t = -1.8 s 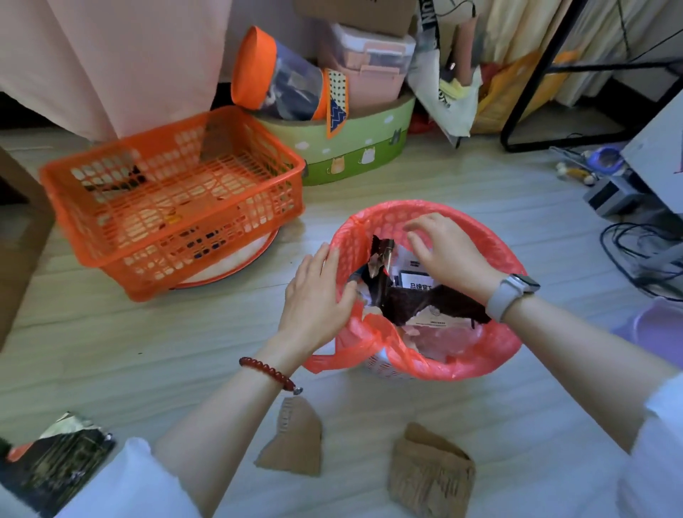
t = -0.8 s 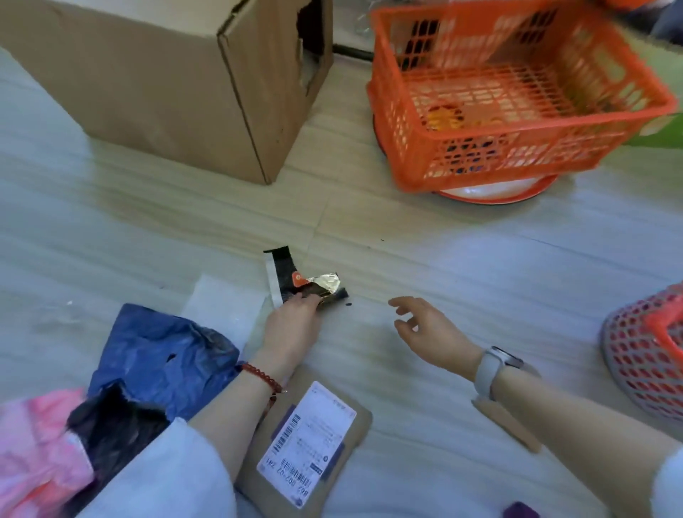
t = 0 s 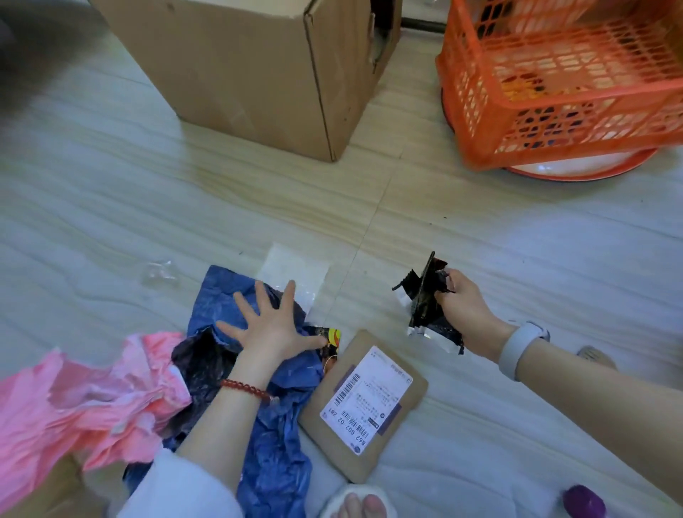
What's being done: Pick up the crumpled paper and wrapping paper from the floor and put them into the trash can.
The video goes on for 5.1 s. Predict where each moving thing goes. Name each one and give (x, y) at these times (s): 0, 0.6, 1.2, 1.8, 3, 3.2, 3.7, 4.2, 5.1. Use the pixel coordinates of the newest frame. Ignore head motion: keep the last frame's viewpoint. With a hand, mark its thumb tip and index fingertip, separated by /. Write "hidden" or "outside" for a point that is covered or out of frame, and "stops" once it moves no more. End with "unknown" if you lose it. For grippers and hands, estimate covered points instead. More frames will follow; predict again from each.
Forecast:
perforated trash can with red liner: outside outside outside outside outside outside (581, 262) (556, 251) (567, 220)
black and gold foil wrapper: (429, 304) (424, 318) (504, 278) (442, 248) hidden hidden hidden hidden hidden
blue plastic bag: (256, 390) (301, 356) (489, 252) (479, 258) outside outside (678, 212) (507, 231) (541, 187)
left hand: (327, 336)/(287, 278) (287, 247)/(290, 215) (516, 266)/(464, 212) (444, 243)/(440, 211) outside outside (577, 192)/(600, 115) (461, 184)/(476, 113) (273, 262)/(269, 242)
right hand: (439, 291)/(425, 275) (398, 287)/(389, 269) (500, 234)/(486, 225) (562, 220)/(539, 209) outside outside (626, 280)/(612, 199) (495, 280)/(477, 227) (325, 253)/(312, 243)

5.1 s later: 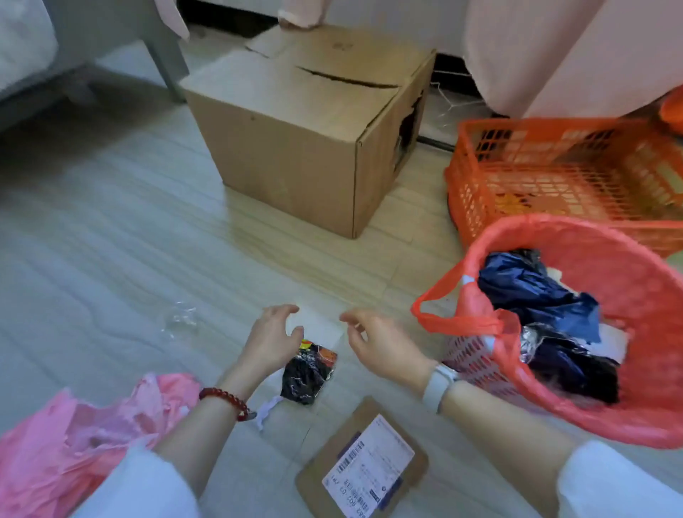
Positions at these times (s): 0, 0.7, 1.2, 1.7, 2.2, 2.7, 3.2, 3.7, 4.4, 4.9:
white sheet and black snack wrapper: (307, 361) (323, 356) (319, 352) (456, 431) (457, 431) (638, 230) (627, 296) (581, 279) hidden hidden
clear plastic film: hidden hidden outside outside (430, 488) hidden hidden hidden hidden hidden
pink plastic bag: (91, 443) (91, 443) (91, 443) (91, 443) (91, 443) (91, 443) hidden hidden (60, 479) (111, 460)
twisted white paper scrap: (267, 411) (267, 411) (267, 411) (267, 411) (267, 411) (267, 411) (267, 411) (267, 411) (267, 411) (224, 415)
left hand: (300, 323)/(297, 304) (310, 363)/(303, 334) (310, 362)/(304, 330) outside (428, 496)/(424, 503) (451, 241)/(466, 244) (574, 329)/(567, 315) (448, 272)/(445, 267) (191, 407)/(188, 386) (175, 453)/(129, 407)
right hand: (351, 322)/(340, 312) (361, 360)/(351, 361) (324, 347)/(320, 342) (465, 429)/(468, 419) (471, 425)/(453, 405) (619, 232)/(645, 199) (638, 317)/(606, 300) (534, 305)/(529, 292) (268, 424)/(247, 414) (246, 403)/(246, 406)

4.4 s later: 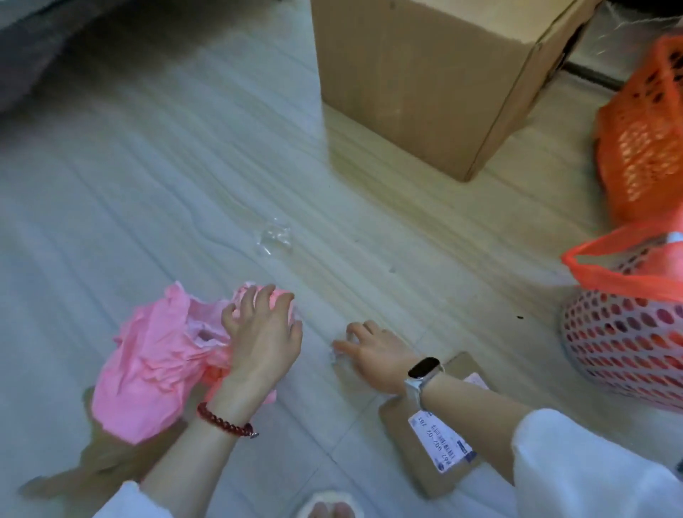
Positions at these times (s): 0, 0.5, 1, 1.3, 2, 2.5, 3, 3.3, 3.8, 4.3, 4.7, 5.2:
pink plastic bag: (181, 358) (215, 351) (321, 298) (379, 293) outside outside outside outside outside stops
twisted white paper scrap: (337, 357) (334, 337) hidden hidden hidden hidden hidden hidden hidden hidden hidden hidden
clear plastic shell: (274, 237) (274, 237) (274, 237) (274, 237) (274, 237) (274, 237) (274, 237) (274, 237) (274, 237) (274, 237) (274, 237) (299, 251)
left hand: (294, 322)/(289, 302) (269, 359)/(229, 308) (357, 332)/(330, 241) (417, 325)/(398, 214) outside (671, 242)/(682, 188) (675, 237)/outside (675, 237)/outside outside (337, 211)/(341, 203) (277, 306)/(259, 273) (271, 302)/(271, 290)
right hand: (359, 354)/(337, 340) (339, 330)/(336, 333) (363, 242)/(328, 262) (383, 279)/(356, 251) outside outside outside (665, 362)/(634, 307) outside (441, 213)/(425, 205) (309, 260)/(294, 237) (304, 264)/(306, 256)

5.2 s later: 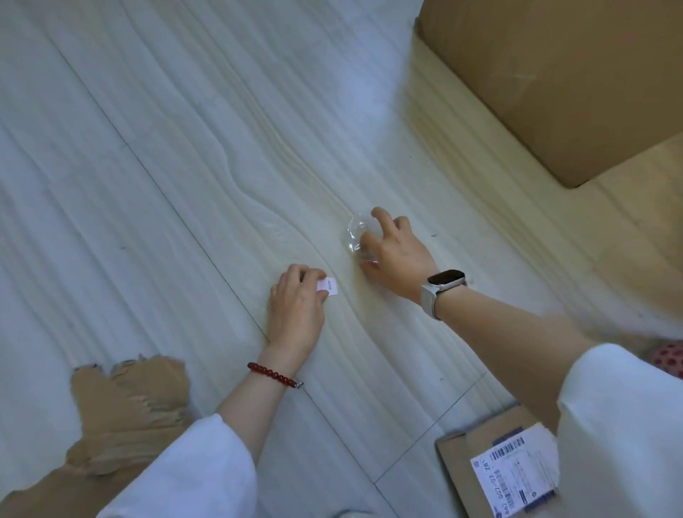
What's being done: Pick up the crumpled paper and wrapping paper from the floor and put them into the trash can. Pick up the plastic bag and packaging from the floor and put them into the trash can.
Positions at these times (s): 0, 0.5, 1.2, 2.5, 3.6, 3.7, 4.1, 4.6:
perforated trash can with red liner: (669, 359) (669, 359) (669, 359) outside hidden hidden hidden outside
white label strip: (326, 286) (484, 285) outside hidden hidden hidden hidden hidden
clear plastic shell: (363, 235) (575, 314) outside hidden hidden hidden hidden hidden
left hand: (321, 292)/(321, 276) (482, 274)/(491, 269) outside unknown
right hand: (369, 254)/(370, 242) (587, 319)/(580, 305) outside unknown

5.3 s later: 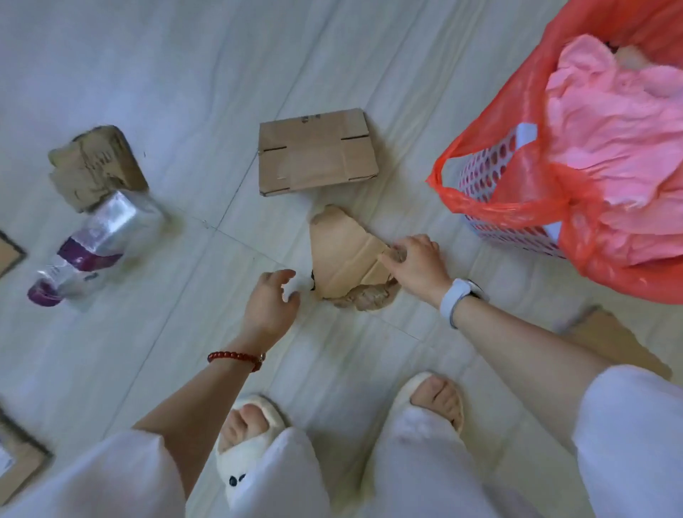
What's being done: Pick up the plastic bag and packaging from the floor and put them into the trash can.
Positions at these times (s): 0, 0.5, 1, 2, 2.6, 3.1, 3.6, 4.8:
perforated trash can with red liner: (576, 155) (576, 155) (576, 155) (590, 164) hidden hidden outside hidden
torn cardboard piece: (350, 258) (417, 221) (484, 252) hidden hidden hidden hidden hidden
small dark wrapper scrap: (313, 281) (342, 270) (468, 224) hidden hidden hidden hidden hidden
left hand: (295, 291)/(293, 271) (332, 273)/(336, 259) (434, 220)/(437, 223) (621, 65)/outside unknown
right hand: (382, 255)/(394, 253) (447, 240)/(454, 227) (503, 316)/(485, 319) outside unknown

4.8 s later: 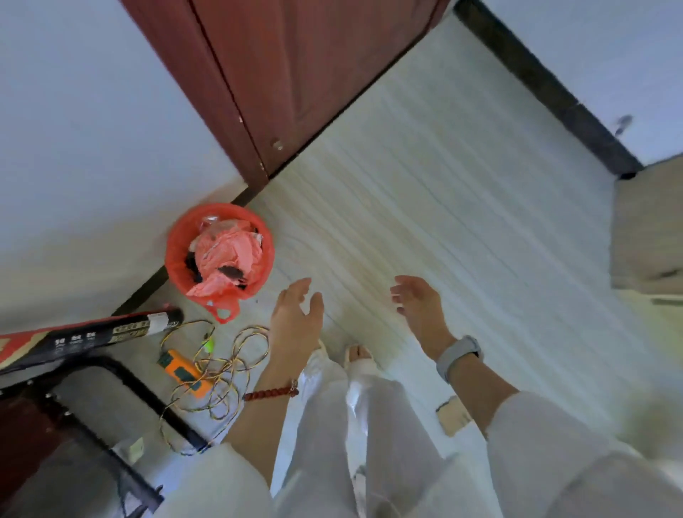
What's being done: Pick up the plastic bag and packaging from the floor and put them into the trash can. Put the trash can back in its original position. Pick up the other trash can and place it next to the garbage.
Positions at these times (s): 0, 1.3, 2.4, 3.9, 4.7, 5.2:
left hand: (313, 291)/(306, 275) outside outside outside outside outside
right hand: (396, 289)/(386, 278) outside outside outside outside outside

